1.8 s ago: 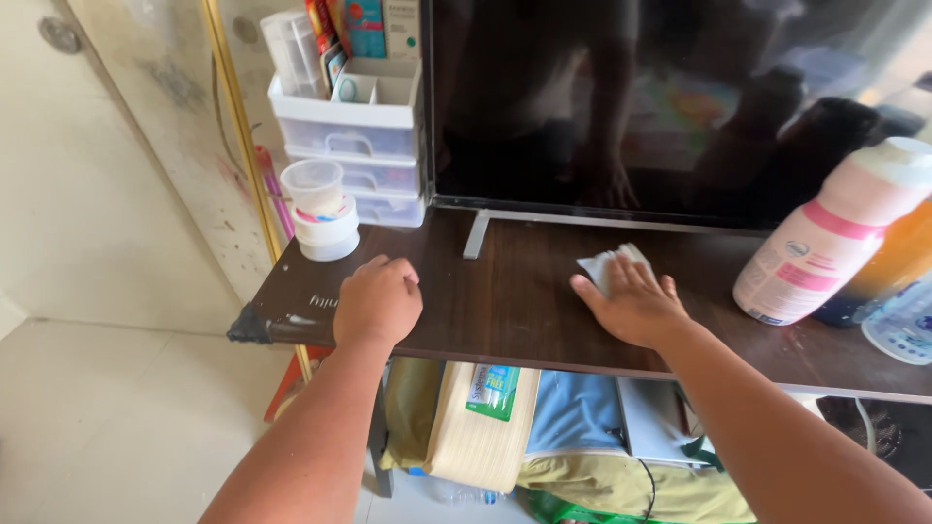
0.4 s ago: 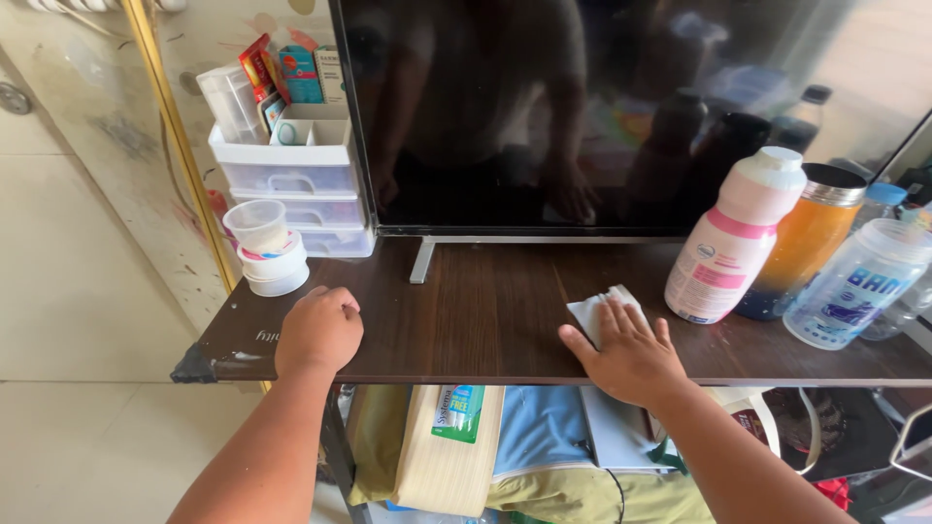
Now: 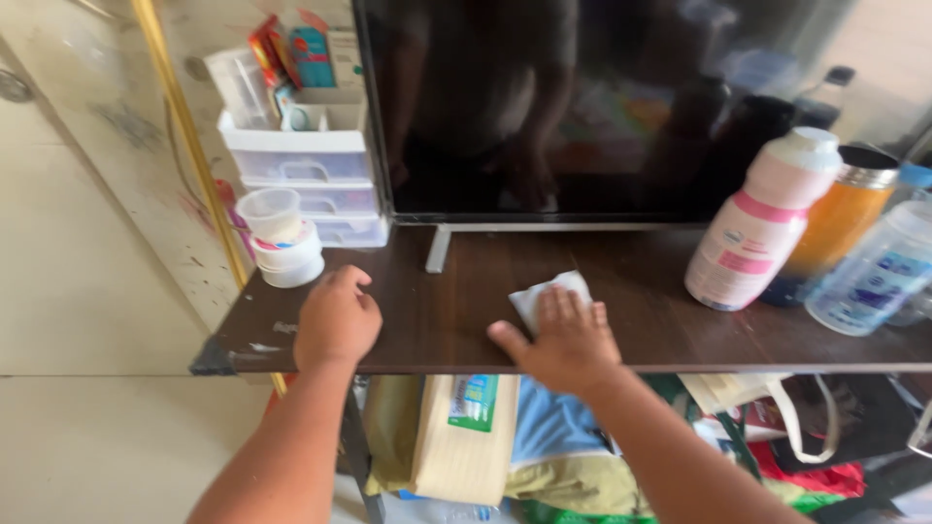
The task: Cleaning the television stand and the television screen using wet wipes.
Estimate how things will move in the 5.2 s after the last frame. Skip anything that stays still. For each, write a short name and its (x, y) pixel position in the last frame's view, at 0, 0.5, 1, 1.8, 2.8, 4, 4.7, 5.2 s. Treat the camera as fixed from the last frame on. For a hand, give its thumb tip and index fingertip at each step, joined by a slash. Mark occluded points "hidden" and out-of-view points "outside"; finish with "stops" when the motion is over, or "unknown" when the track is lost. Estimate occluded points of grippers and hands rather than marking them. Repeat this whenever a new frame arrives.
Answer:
white wet wipe: (549, 300) (291, 316) (219, 300) (339, 273) (357, 270) (606, 294) (638, 313) (638, 313)
left hand: (359, 295)/(363, 282) (205, 297)/(205, 281) (160, 286)/(173, 274) (296, 294)/(303, 282) (305, 297)/(310, 289) (440, 312)/(425, 286) stops
right hand: (497, 331)/(550, 285) (241, 377)/(292, 310) (187, 371)/(217, 303) (322, 299)/(344, 267) (322, 297)/(364, 260) (578, 308)/(610, 279) (679, 300)/(714, 282) (708, 280)/(807, 272)

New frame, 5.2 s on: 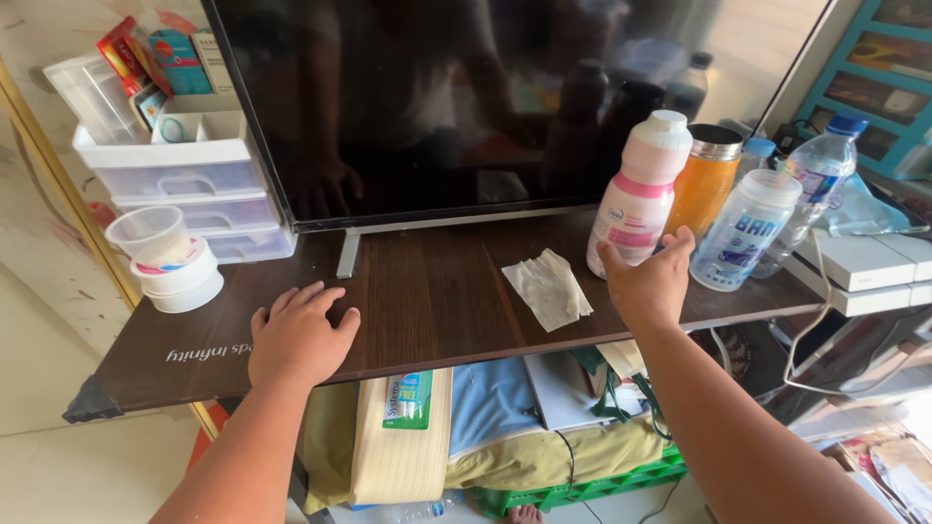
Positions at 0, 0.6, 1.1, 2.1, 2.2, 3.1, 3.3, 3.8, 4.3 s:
white wet wipe: (548, 288) (548, 288) (548, 288) (548, 288) (548, 288) (461, 264) (393, 261) (420, 239) (582, 226)
pink and white bottle: (639, 196) (631, 187) (431, 188) (220, 206) stops
left hand: (351, 312)/(335, 289) (348, 311)/(333, 289) (306, 306)/(296, 280) (247, 296)/(206, 281) (253, 298)/(211, 281) (291, 318)/(299, 308) (292, 317)/(301, 308) (303, 314)/(310, 308) (303, 314)/(311, 310)
right hand: (602, 248)/(684, 230) (581, 240)/(649, 225) (399, 260)/(451, 203) (216, 286)/(266, 231) (221, 288)/(270, 234) (396, 303)/(433, 262) (341, 306)/(371, 268) (359, 260)/(379, 232) (521, 237)/(547, 214)

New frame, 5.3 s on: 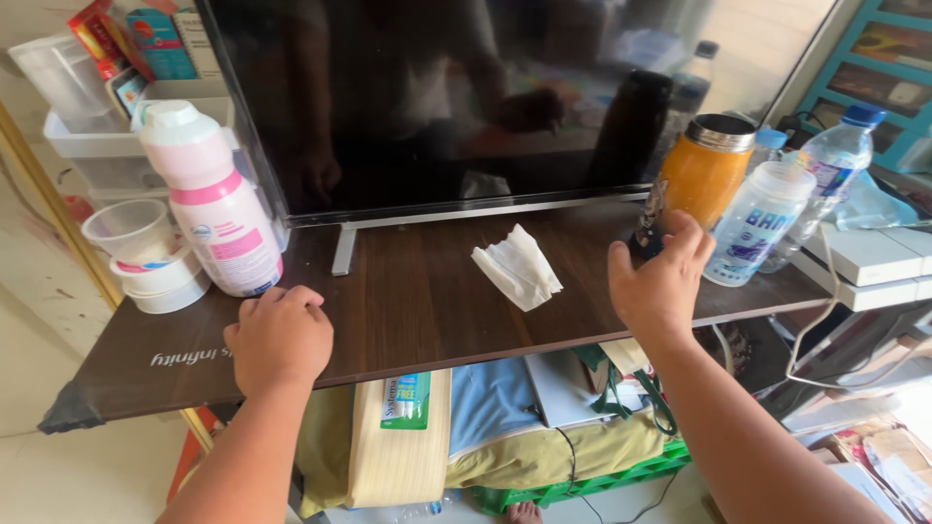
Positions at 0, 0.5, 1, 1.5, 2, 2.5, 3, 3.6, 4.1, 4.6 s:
orange and navy steel flask: (693, 186) (693, 187) (682, 182) (668, 173) (658, 171) (546, 171) (224, 253) (58, 285) (54, 281) (72, 298)
left hand: (308, 309)/(315, 305) (310, 309)/(316, 304) (306, 307)/(314, 303) (308, 306)/(313, 304) (306, 306)/(312, 304) (291, 307)/(301, 302) (114, 350)/(102, 311) (39, 334)/(29, 311) (108, 330)/outside (260, 296)/(222, 274)
right hand: (613, 249)/(669, 213) (626, 244)/(716, 226) (612, 233)/(702, 222) (607, 204)/(709, 202) (606, 203)/(699, 198) (497, 216)/(577, 179) (199, 331)/(271, 244) (43, 365)/(143, 270) (110, 373)/(158, 275) (381, 285)/(410, 234)

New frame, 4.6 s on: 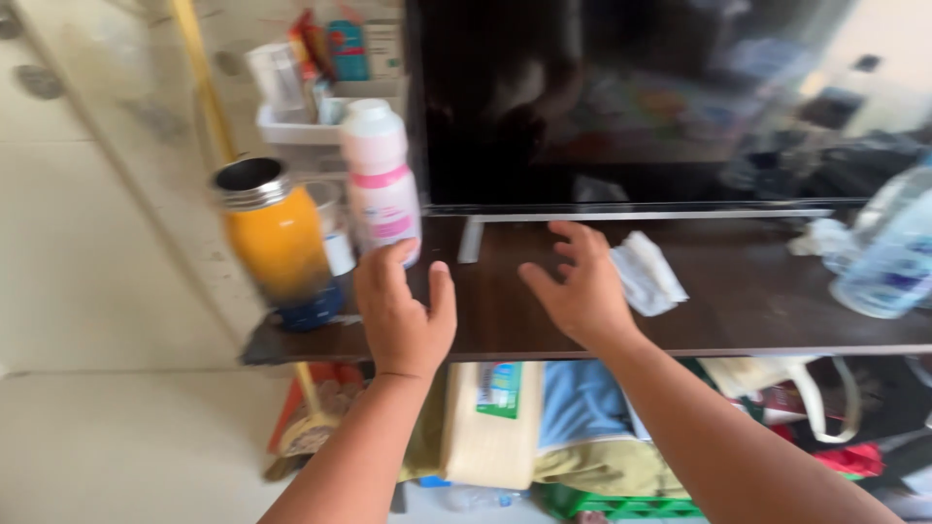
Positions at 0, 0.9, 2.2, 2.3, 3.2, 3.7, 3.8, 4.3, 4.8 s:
clear lidless bottle with blue lettering: (894, 262) (894, 262) (570, 219) (506, 228) (364, 250) (357, 243) stops
left hand: (437, 264)/(413, 241) (905, 283)/(892, 228) (647, 242)/(586, 196) (567, 252)/(505, 211) (384, 291)/(336, 273) (419, 282)/(382, 260) (466, 269)/(432, 243) (822, 237)/(816, 209) outside/(910, 177)
right hand: (527, 270)/(557, 225) outside (615, 258)/(631, 214) (537, 286)/(554, 225) (386, 306)/(398, 264) (451, 287)/(466, 267) (514, 271)/(528, 257) (902, 234)/outside outside

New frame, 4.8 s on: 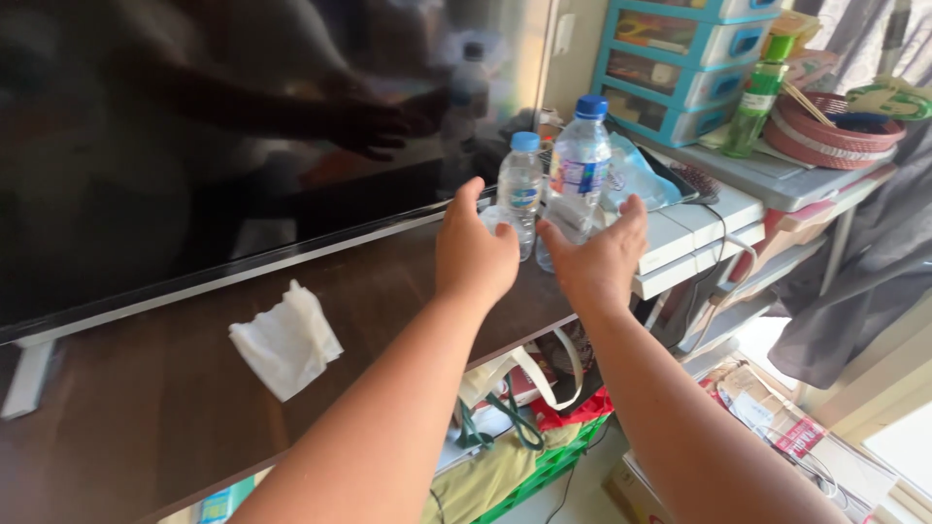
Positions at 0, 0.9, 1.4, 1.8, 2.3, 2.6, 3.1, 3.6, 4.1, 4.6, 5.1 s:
white wet wipe: (285, 341) (285, 341) (285, 341) (285, 341) (285, 341) (285, 341) (285, 341) (285, 341) (280, 332) (173, 346) (93, 358)
small water bottle with light blue cap: (518, 192) (516, 190) (192, 269) outside outside outside outside outside stops
tall water bottle with dark blue cap: (575, 178) (572, 173) (299, 218) outside outside outside outside stops
left hand: (503, 222)/(477, 179) (535, 211)/(497, 173) (236, 295)/(150, 257) outside outside outside outside outside (91, 455)/(97, 430) (86, 422)/(92, 405) (50, 426)/(36, 400)
right hand: (543, 229)/(639, 197) (536, 223)/(584, 199) (277, 301)/(334, 238) outside outside outside outside outside (203, 383)/(260, 324) (117, 415)/(125, 380) (109, 399)/(78, 387)

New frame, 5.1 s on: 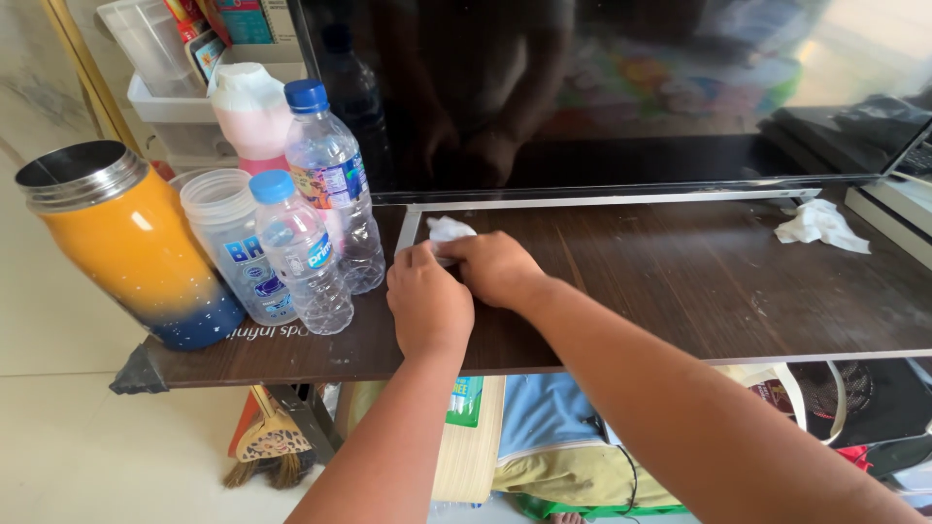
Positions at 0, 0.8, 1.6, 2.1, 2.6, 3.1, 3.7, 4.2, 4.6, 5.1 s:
white wet wipe: (450, 233) (411, 222) (410, 230) (409, 225) (434, 222) (442, 217) (435, 218) (429, 209) (444, 210) (446, 203)
left hand: (443, 271)/(434, 249) (425, 274)/(420, 247) (426, 275)/(428, 244) (430, 276)/(426, 238) (447, 269)/(421, 235) (446, 258)/(422, 223) (444, 250)/(415, 219) (445, 252)/(418, 213) stops
right hand: (462, 267)/(438, 251) (410, 269)/(398, 230) (425, 289)/(423, 281) (429, 263)/(422, 243) (447, 224)/(435, 223) (461, 223)/(450, 214) (444, 228)/(438, 219) (439, 239)/(424, 206) (452, 235)/(440, 204) (457, 224)/(442, 188)

